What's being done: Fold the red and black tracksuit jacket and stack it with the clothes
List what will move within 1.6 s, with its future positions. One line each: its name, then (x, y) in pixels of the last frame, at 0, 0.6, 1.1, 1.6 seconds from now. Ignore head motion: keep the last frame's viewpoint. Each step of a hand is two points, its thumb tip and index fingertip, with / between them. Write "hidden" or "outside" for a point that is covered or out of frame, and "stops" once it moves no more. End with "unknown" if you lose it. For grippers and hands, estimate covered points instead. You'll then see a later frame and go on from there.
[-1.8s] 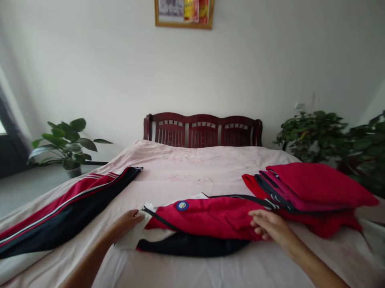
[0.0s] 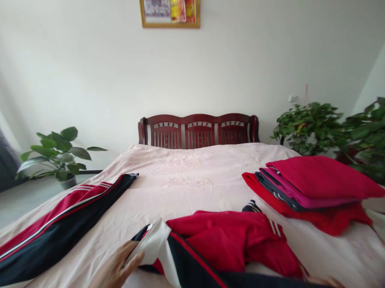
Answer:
red, black and white tracksuit jacket: (214, 246) (205, 214) (201, 212) (199, 205)
left hand: (145, 253)/(146, 254) (139, 185)/(140, 182) (151, 199)/(147, 202) (145, 207)/(143, 209)

